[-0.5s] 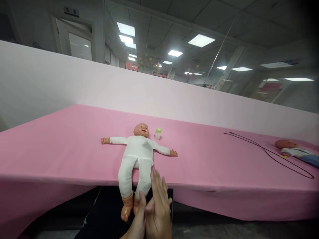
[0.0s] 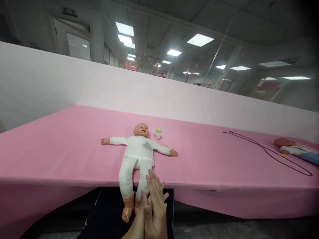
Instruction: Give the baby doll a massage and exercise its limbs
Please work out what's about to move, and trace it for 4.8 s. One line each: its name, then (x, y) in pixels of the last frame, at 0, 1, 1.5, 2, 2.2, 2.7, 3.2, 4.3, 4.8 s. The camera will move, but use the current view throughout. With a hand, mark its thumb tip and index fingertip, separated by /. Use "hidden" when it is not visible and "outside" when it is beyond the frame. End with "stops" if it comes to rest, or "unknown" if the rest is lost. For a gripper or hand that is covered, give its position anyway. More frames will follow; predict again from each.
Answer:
left hand: (144, 189)/(164, 182) (138, 170)/(138, 159) (137, 169)/(137, 159) (131, 160)/(128, 161) (132, 149)/(129, 151) (134, 139)/(134, 139) (135, 139)/(134, 139) (132, 153)/(134, 155) (129, 164)/(131, 167)
right hand: (144, 208)/(147, 177) (144, 174)/(149, 161) (144, 174)/(149, 162) (145, 171)/(148, 162) (148, 158)/(148, 156) (148, 144)/(147, 143) (148, 140)/(149, 142) (148, 156)/(143, 157) (145, 168)/(139, 165)

